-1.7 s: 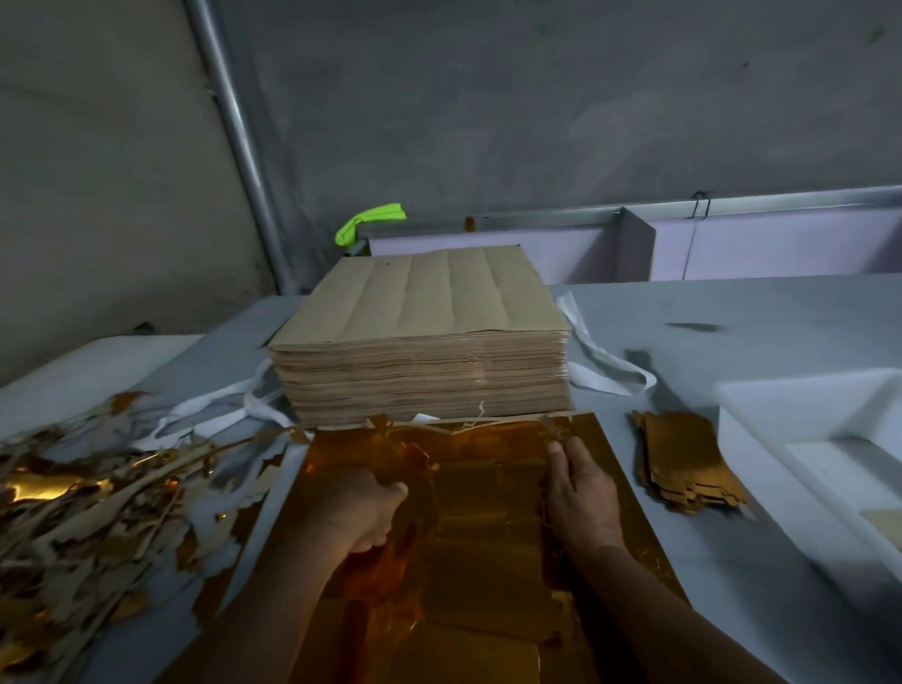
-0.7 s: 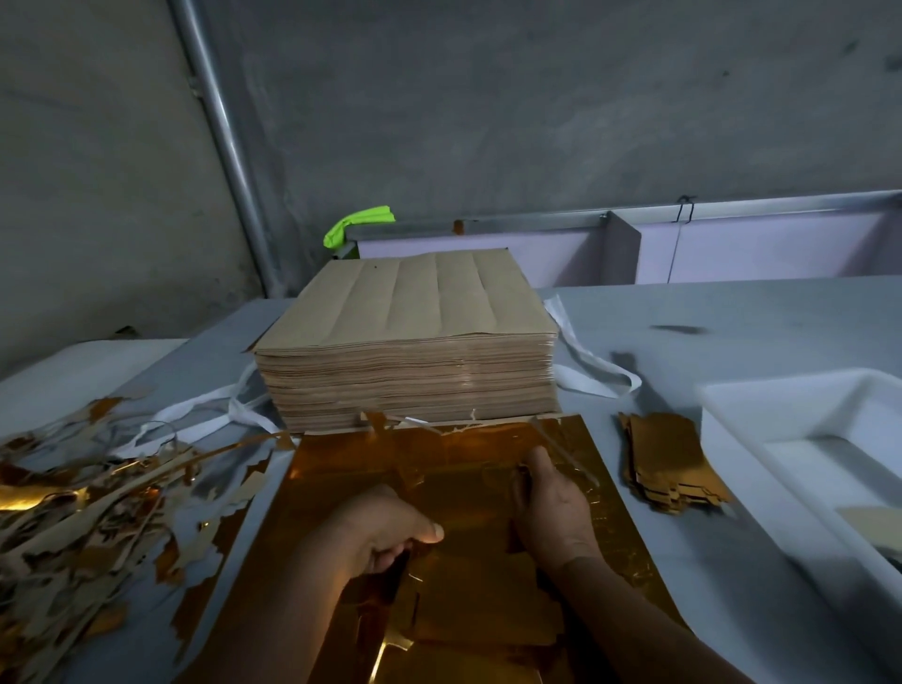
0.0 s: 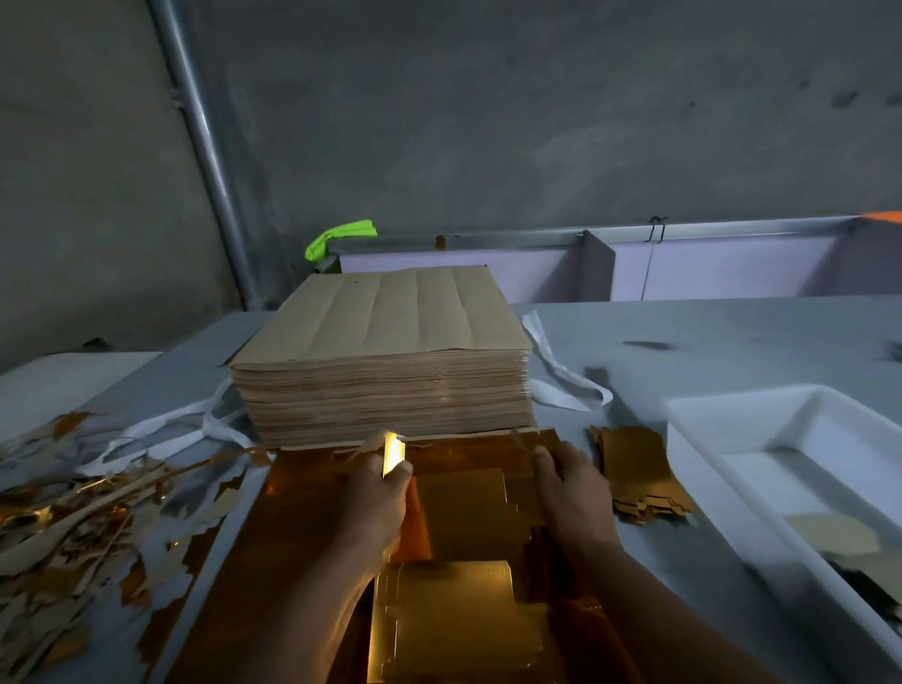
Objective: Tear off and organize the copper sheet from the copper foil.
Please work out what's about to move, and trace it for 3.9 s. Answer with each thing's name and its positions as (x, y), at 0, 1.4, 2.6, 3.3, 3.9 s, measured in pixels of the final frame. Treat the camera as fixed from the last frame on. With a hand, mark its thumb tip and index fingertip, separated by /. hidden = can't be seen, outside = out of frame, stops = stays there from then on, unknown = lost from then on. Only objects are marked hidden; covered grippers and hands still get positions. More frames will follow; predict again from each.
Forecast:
die-cut copper foil piece: (465, 508) (486, 501) (488, 500) (500, 483) (500, 488)
left hand: (403, 456)/(399, 462) (424, 462)/(436, 487) (418, 465)/(432, 483) (419, 459)/(432, 470) (456, 453)/(464, 438)
right hand: (536, 441)/(531, 465) (535, 485)/(540, 513) (547, 485)/(549, 508) (553, 474)/(549, 497) (548, 477)/(546, 502)

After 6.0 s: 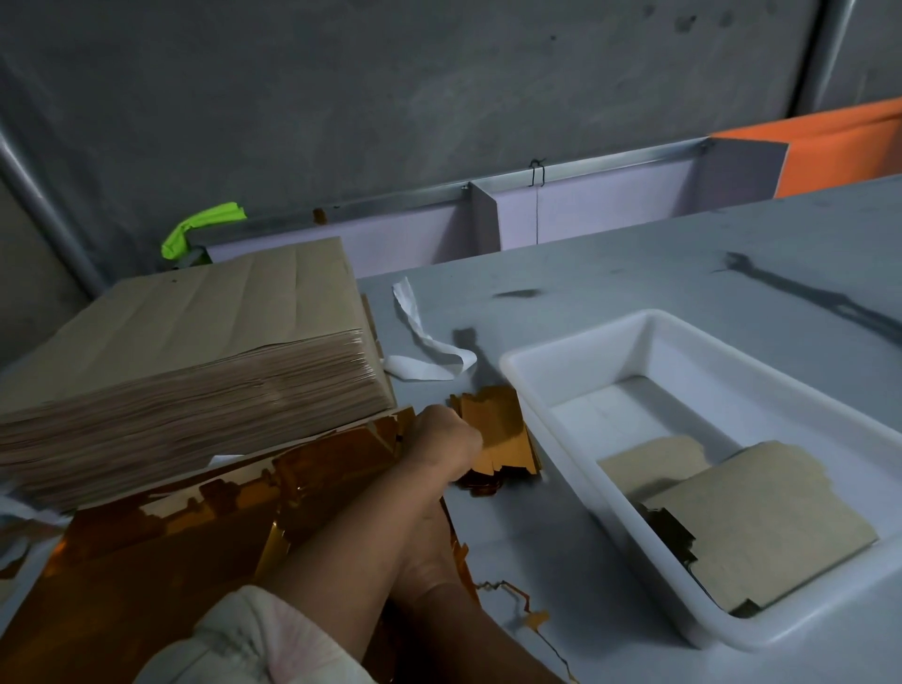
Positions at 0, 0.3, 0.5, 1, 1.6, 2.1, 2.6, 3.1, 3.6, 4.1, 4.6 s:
die-cut copper foil piece: (319, 628) (319, 628) (319, 628) (294, 622) (287, 602) (299, 546) (303, 543) (298, 537) (299, 557) (298, 555) (308, 512)

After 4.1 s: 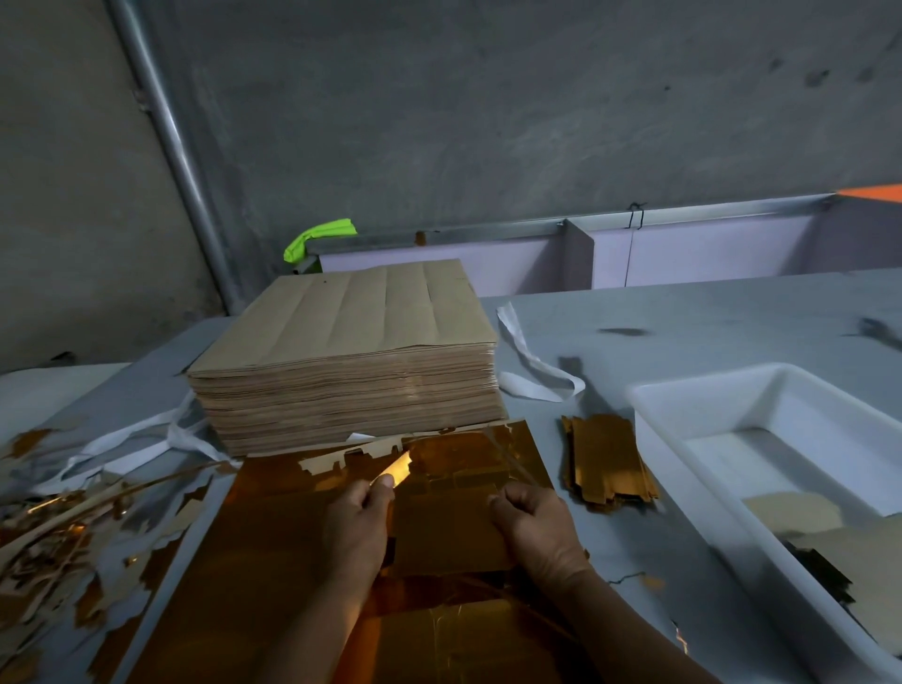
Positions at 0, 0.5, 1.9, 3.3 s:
die-cut copper foil piece: (448, 525) (458, 490) (467, 480) (540, 419)
left hand: (385, 474)/(393, 498) (391, 474)/(381, 474) (433, 494)/(435, 468) (520, 432)/(520, 413)
right hand: (486, 493)/(500, 522) (508, 474)/(510, 502) (507, 472)/(495, 494) (495, 485)/(479, 494)

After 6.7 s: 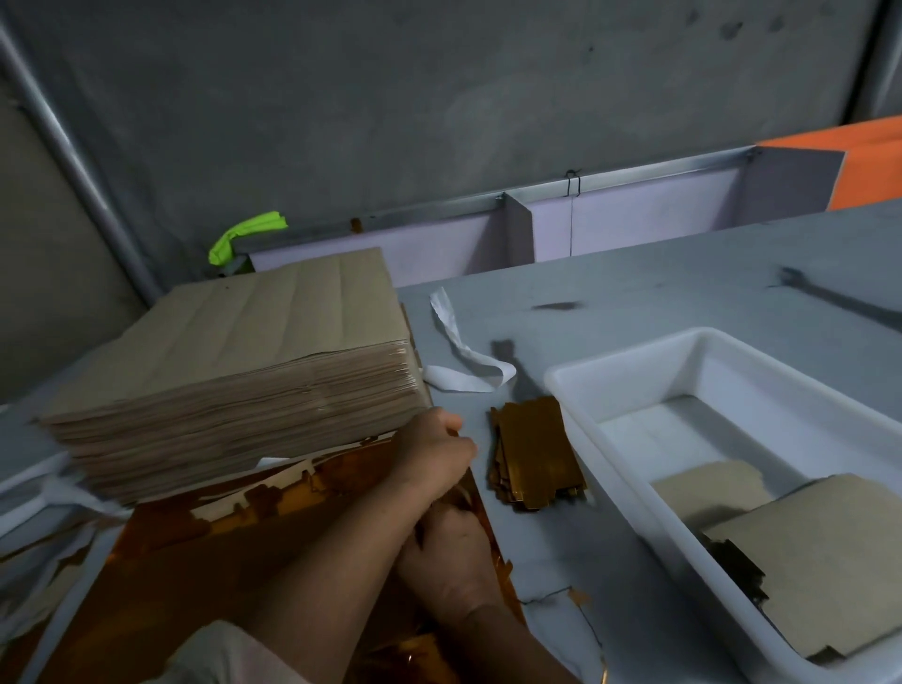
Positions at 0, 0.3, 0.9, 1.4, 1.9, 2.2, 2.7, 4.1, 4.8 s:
copper foil trim strips: (310, 472) (310, 472) (274, 478) (245, 528) (253, 561) (257, 567) (193, 616) (158, 634) (141, 608)
left hand: (469, 440)/(460, 416) (335, 477)/(331, 459) (268, 507)/(249, 455) (312, 523)/(315, 522) (337, 604)/(323, 555) (326, 596)/(331, 558) (264, 534)/(286, 513) (209, 598)/(258, 594) (302, 498)/(330, 534)
right hand: (394, 498)/(396, 511) (397, 510)/(403, 538) (388, 524)/(393, 546) (384, 529)/(384, 545) (371, 538)/(377, 542) (371, 539)/(375, 543) (389, 489)/(402, 491) (452, 504)/(466, 495) (263, 606)/(266, 564)

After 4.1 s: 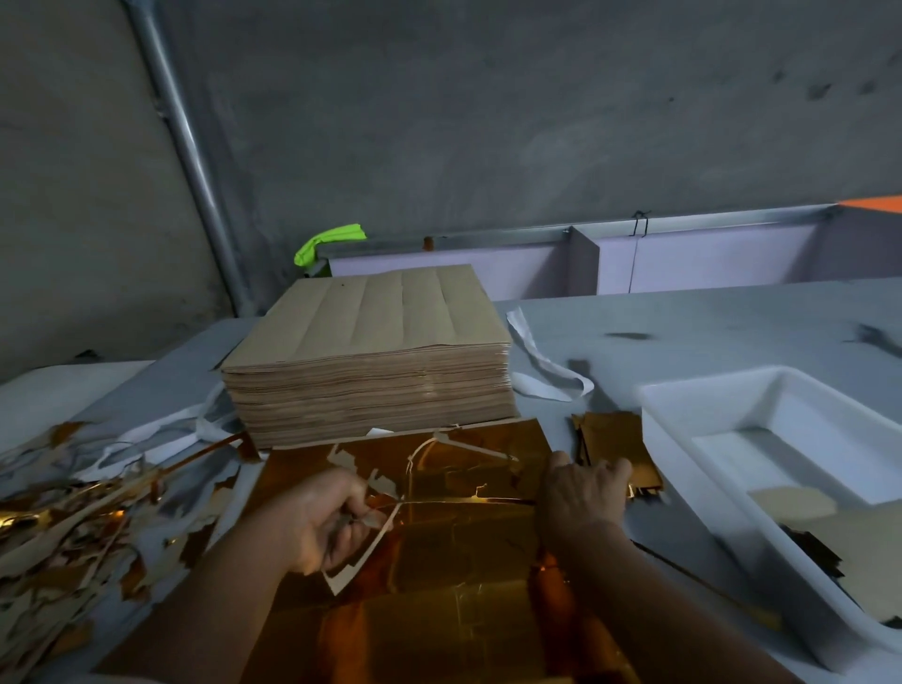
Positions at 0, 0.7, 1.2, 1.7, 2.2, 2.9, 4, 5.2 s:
copper foil trim strips: (402, 501) (411, 476) (408, 485) (374, 488) (393, 494) (411, 512) (458, 431) (320, 508)
left hand: (363, 517)/(388, 526) (435, 453)/(452, 487) (439, 490)/(438, 498) (396, 492)/(407, 494) (414, 484)/(418, 484) (420, 492)/(437, 493) (474, 412)/(465, 397) (320, 491)/(329, 481)
right hand: (550, 480)/(560, 477) (403, 530)/(401, 502) (397, 536)/(399, 531) (492, 520)/(498, 497) (471, 483)/(467, 489) (437, 433)/(435, 424) (446, 426)/(431, 429) (403, 512)/(409, 469)

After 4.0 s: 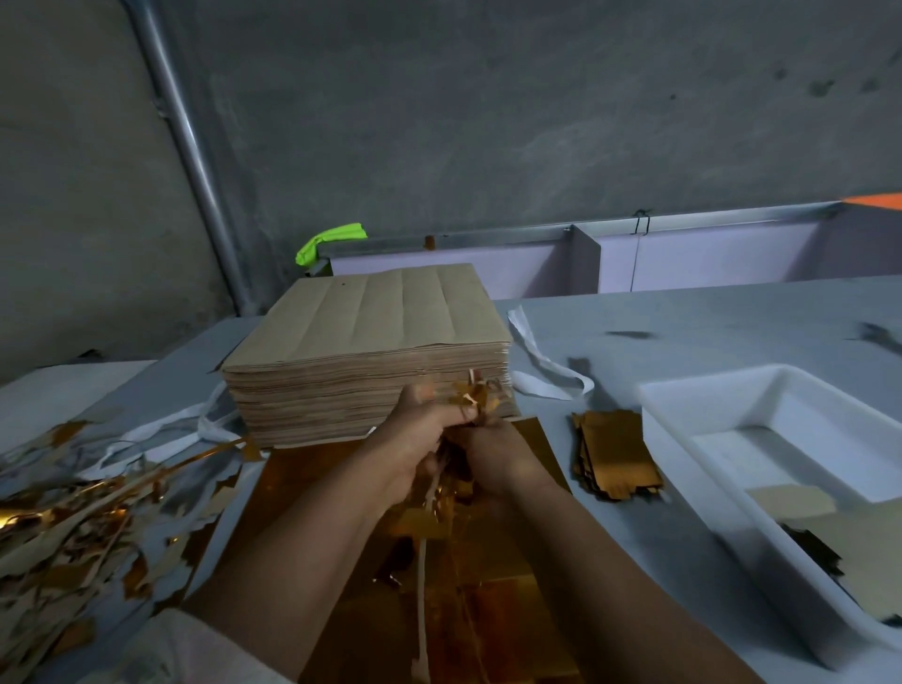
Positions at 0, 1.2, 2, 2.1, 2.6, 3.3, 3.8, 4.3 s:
copper foil trim strips: (458, 430) (321, 507) hidden hidden hidden hidden hidden hidden
pile of foil scraps: (87, 543) (87, 543) (34, 553) (33, 547) (38, 553) (70, 537) (149, 521) (149, 521)
left hand: (474, 411)/(465, 397) (321, 490)/(330, 480) (217, 527)/(191, 518) (196, 535)/(158, 529) (246, 516)/(228, 468) (258, 502)/(227, 499) (417, 476)/(424, 468) (487, 494)/(484, 478)
right hand: (446, 425)/(431, 428) (404, 511)/(409, 468) (418, 533)/(427, 496) (416, 533)/(428, 495) (416, 532)/(427, 495) (417, 530)/(428, 495) (433, 523)/(438, 488) (533, 501)/(554, 489)

